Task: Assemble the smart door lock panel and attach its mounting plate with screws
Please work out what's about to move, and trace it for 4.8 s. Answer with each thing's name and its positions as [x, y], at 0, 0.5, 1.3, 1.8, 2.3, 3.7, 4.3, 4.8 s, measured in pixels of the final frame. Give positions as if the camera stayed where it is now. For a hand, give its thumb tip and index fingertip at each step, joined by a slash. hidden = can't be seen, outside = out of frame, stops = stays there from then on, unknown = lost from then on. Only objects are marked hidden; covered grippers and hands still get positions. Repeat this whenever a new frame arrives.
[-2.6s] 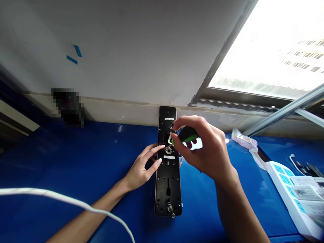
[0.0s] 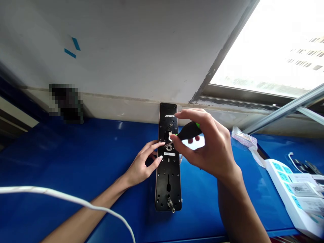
right hand: [178, 135]/[176, 118] [181, 139]/[173, 119] [183, 139]/[173, 120] [182, 139]/[173, 118] [183, 141]/[174, 120] [183, 140]/[176, 124] [182, 140]/[177, 128] [181, 141]/[178, 128]

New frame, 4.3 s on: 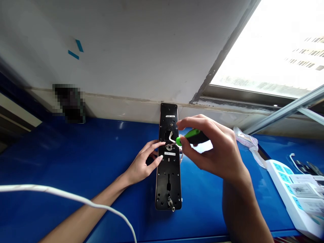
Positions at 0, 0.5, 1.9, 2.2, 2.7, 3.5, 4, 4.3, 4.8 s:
green and black screwdriver: [188, 138] [188, 137] [188, 136] [200, 132] [255, 138] [278, 151] [271, 151] [259, 140] [216, 118]
left hand: [162, 157]/[166, 144] [162, 157]/[166, 143] [161, 157]/[165, 144] [161, 157]/[164, 142] [192, 156]/[191, 158] [198, 161]/[198, 166] [197, 161]/[197, 167] [197, 153]/[197, 156] [177, 147]/[178, 143]
right hand: [183, 140]/[177, 127] [182, 140]/[178, 128] [185, 138]/[179, 123] [197, 137]/[197, 117] [244, 140]/[251, 117] [269, 152]/[266, 122] [265, 153]/[255, 125] [252, 143]/[248, 118] [210, 122]/[218, 100]

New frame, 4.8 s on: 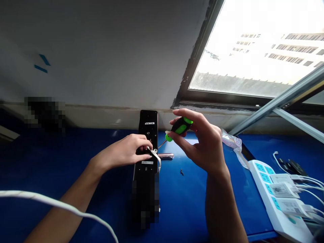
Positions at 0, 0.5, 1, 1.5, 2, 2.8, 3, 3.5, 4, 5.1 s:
green and black screwdriver: [175, 132] [163, 137] [165, 142] [162, 140] [165, 140] [167, 139] [168, 139] [179, 136] [170, 137] [166, 138]
left hand: [152, 156]/[154, 153] [150, 157]/[154, 153] [145, 159]/[150, 153] [145, 161]/[152, 153] [147, 160]/[152, 153] [146, 158]/[153, 152] [146, 158]/[153, 153] [150, 152]/[154, 149] [148, 153]/[154, 155] [145, 152]/[154, 156]
right hand: [172, 134]/[173, 115] [160, 140]/[159, 127] [160, 143]/[156, 131] [161, 142]/[152, 122] [163, 141]/[157, 129] [164, 141]/[157, 123] [166, 140]/[159, 123] [178, 138]/[173, 118] [171, 138]/[162, 123] [167, 139]/[159, 124]

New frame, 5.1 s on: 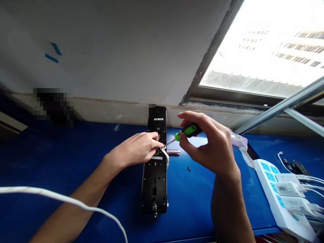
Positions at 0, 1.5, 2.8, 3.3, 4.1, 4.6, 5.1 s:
green and black screwdriver: [184, 133] [187, 132] [188, 130] [189, 130] [212, 131] [226, 138] [239, 146]
small black screw: hidden hidden hidden hidden [173, 142] [182, 155] [193, 165]
left hand: [155, 147]/[163, 151] [157, 147]/[164, 151] [154, 147]/[165, 149] [153, 147]/[166, 148] [167, 139]/[166, 144] [180, 149]/[181, 151] [194, 164]/[192, 167]
right hand: [184, 134]/[178, 118] [184, 134]/[180, 117] [182, 133]/[183, 113] [184, 133]/[184, 112] [204, 133]/[218, 108] [219, 137]/[223, 118] [233, 141]/[233, 127]

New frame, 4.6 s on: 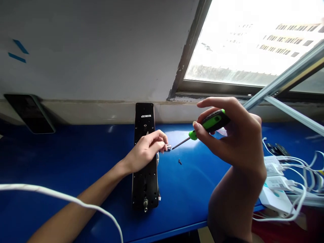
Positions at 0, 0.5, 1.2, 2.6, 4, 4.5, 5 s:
green and black screwdriver: [202, 128] [218, 134] [221, 138] [163, 108] [164, 108] [162, 109] [161, 110]
small black screw: [168, 149] [182, 159] hidden hidden hidden hidden hidden
left hand: [165, 143]/[167, 146] [183, 157]/[182, 160] [178, 163]/[180, 165] [147, 130]/[145, 126] [147, 129]/[152, 124] stops
right hand: [198, 128]/[197, 108] [213, 131]/[211, 116] [216, 137]/[210, 123] [161, 115]/[163, 91] [157, 110]/[165, 89] [158, 112]/[161, 92] [158, 115]/[159, 96]

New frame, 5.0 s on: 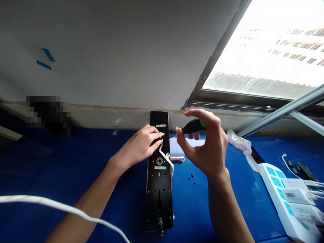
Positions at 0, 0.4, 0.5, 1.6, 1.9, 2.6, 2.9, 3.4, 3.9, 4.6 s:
green and black screwdriver: [188, 128] [192, 131] [193, 132] [194, 131] [196, 132] [203, 129] [202, 129] [205, 130] [220, 146] [239, 180]
left hand: [162, 141]/[167, 135] [162, 141]/[166, 134] [162, 141]/[166, 134] [162, 141]/[166, 134] [162, 141]/[166, 134] [162, 141]/[168, 133] [166, 142]/[170, 136] [167, 141]/[170, 135] [179, 151]/[180, 153] [192, 179]/[192, 183]
right hand: [182, 131]/[189, 114] [187, 130]/[190, 120] [187, 131]/[189, 119] [189, 131]/[192, 115] [192, 133]/[193, 121] [197, 131]/[205, 112] [198, 130]/[203, 114] [199, 131]/[207, 116] [216, 144]/[216, 130] [235, 176]/[228, 164]

